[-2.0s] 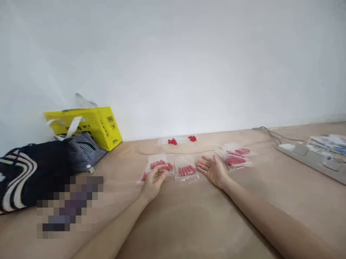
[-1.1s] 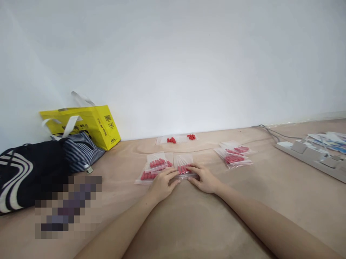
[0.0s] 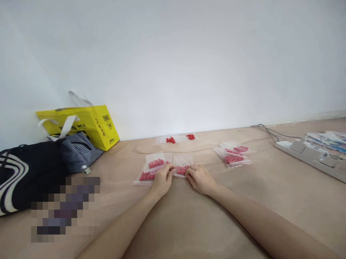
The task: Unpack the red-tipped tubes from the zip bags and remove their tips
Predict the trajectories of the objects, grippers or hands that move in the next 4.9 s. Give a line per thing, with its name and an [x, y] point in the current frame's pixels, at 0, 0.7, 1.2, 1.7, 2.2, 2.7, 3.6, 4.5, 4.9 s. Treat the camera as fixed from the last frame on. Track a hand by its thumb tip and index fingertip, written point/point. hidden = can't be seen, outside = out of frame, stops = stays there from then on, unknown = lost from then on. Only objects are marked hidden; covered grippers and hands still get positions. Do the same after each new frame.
clear zip bag: [183, 165] [183, 165] [184, 166] [184, 165] [185, 165] [186, 164] [182, 165] [192, 163] [189, 168]
bunch of red-tipped tubes: [183, 168] [183, 167] [183, 167] [183, 167] [183, 167] [186, 166] [185, 170] [193, 163] [193, 170]
left hand: [174, 170]/[176, 171] [178, 169]/[169, 168] [179, 171]/[173, 166] [182, 171]/[173, 166] [183, 171]/[175, 167] [177, 176]/[184, 172] [184, 179]/[185, 183] [183, 173]/[183, 161] [187, 179]/[185, 167]
right hand: [188, 175]/[186, 178] [186, 174]/[188, 177] [182, 178]/[183, 175] [185, 174]/[186, 180] [181, 179]/[180, 180] [185, 172]/[185, 178] [188, 170]/[187, 174] [203, 166]/[199, 165] [202, 174]/[195, 168]

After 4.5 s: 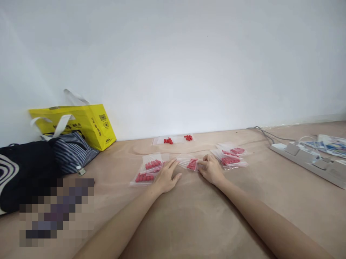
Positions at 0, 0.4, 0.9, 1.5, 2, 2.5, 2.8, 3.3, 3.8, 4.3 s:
clear zip bag: [189, 164] [187, 169] [174, 178] [173, 178] [173, 177] [174, 177] [174, 177] [177, 178] [177, 180] [175, 179]
bunch of red-tipped tubes: [190, 165] [191, 171] [179, 178] [178, 179] [193, 169] [203, 173] [208, 168] [204, 169] [201, 167] [201, 167]
left hand: [180, 175]/[180, 162] [184, 180]/[182, 169] [170, 186]/[164, 183] [170, 186]/[174, 174] [168, 185]/[171, 173] [168, 185]/[170, 173] [168, 184]/[171, 172] [169, 186]/[174, 175] [168, 183]/[174, 176] [168, 184]/[174, 172]
right hand: [200, 167]/[196, 166] [199, 175]/[192, 170] [183, 186]/[184, 179] [181, 186]/[181, 181] [195, 172]/[195, 168] [203, 172]/[205, 171] [208, 167]/[210, 168] [201, 165]/[206, 171] [187, 176]/[186, 178] [180, 180]/[180, 175]

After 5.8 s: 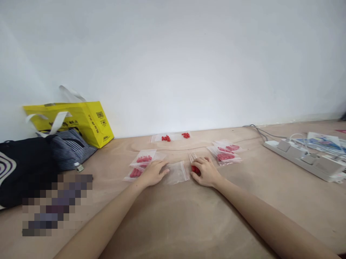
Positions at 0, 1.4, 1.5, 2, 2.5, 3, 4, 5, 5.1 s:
clear zip bag: [175, 173] [129, 158] [127, 159] [120, 167] stops
clear zip bag: [151, 163] [151, 163] [151, 163] [164, 170] [167, 170] [170, 170] [171, 168] [173, 174] [174, 178]
red-tipped tube: [193, 166] [187, 163] stops
bunch of red-tipped tubes: hidden hidden hidden [169, 172] [173, 173] [173, 173] [173, 171] [176, 179] [177, 181]
left hand: [168, 171]/[170, 164] [144, 161]/[146, 159] [142, 158]/[145, 156] [172, 180]/[173, 184] [176, 183]/[174, 185] [171, 181]/[172, 186] [173, 181]/[176, 183] [174, 192]/[177, 177] [175, 195]/[179, 180]
right hand: [193, 173]/[192, 169] [187, 170]/[186, 158] [186, 167]/[186, 157] [183, 183]/[181, 172] [181, 179]/[180, 181] [180, 183]/[182, 180] [176, 181]/[176, 184] [185, 179]/[183, 182] [189, 179]/[185, 180]

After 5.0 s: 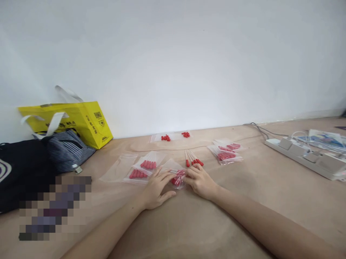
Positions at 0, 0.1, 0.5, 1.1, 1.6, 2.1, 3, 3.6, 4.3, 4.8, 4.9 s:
clear zip bag: [173, 175] [174, 178] [176, 183] [173, 184] [174, 184] [176, 181] stops
bunch of red-tipped tubes: [176, 179] [178, 182] [178, 185] [176, 184] [179, 183] [190, 174] [204, 156] [204, 159] stops
left hand: [175, 193]/[178, 177] [176, 196]/[179, 181] [174, 192]/[179, 180] [173, 190]/[177, 176] [173, 190]/[177, 177] [172, 189]/[176, 178] stops
right hand: [186, 179]/[184, 182] [190, 179]/[185, 181] [186, 180]/[190, 181] [179, 191]/[179, 183] [182, 192]/[181, 185] [190, 180]/[191, 173] [203, 157]/[204, 155] [204, 157]/[203, 157] [184, 182]/[178, 177] [183, 186]/[182, 179] [183, 188]/[183, 181]

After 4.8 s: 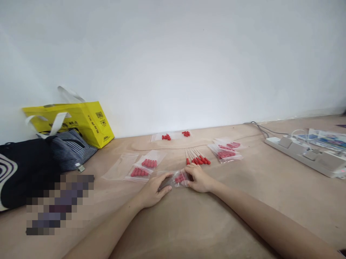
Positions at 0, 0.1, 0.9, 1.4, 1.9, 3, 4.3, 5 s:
clear zip bag: [175, 179] [175, 179] [175, 178] [175, 179] [175, 181] [111, 169] [114, 171] [114, 171]
clear zip bag of red-tipped tubes: [151, 161] [151, 161] [151, 161] [151, 161] [151, 161] [151, 161] [152, 162] [176, 186]
small bunch of red-tipped tubes: [178, 179] [179, 181] [205, 151] [191, 159] stops
left hand: [170, 187]/[174, 175] [170, 188]/[174, 175] [170, 187]/[174, 175] [170, 188]/[174, 175] [172, 192]/[176, 178] [116, 163]/[114, 158] [149, 162]/[145, 164] [175, 173]/[170, 167]
right hand: [184, 184]/[182, 178] [183, 185]/[183, 179] [203, 151]/[205, 150] [186, 160]/[188, 161] [183, 175]/[187, 169] [185, 180]/[180, 174] [184, 183]/[180, 181] [181, 195]/[175, 178]

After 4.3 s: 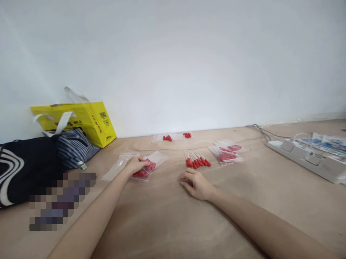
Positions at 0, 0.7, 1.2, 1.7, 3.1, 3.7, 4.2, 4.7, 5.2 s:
clear zip bag of red-tipped tubes: [152, 162] [176, 186] [179, 184] [179, 190] [185, 190] [184, 191] [182, 187] stops
left hand: [150, 162]/[145, 164] [175, 173]/[171, 168] [172, 182]/[168, 173] [176, 188]/[171, 178] [173, 182]/[178, 185] [169, 183]/[176, 187] [165, 183]/[171, 185] [173, 181]/[175, 180] [180, 193]/[181, 183]
right hand: [184, 184]/[180, 182] [181, 196]/[175, 179] [179, 184]/[177, 180] [174, 179]/[169, 181] [179, 179]/[179, 182] [176, 181]/[177, 187] [183, 180]/[181, 179] [190, 202]/[183, 176] [189, 195]/[183, 178]

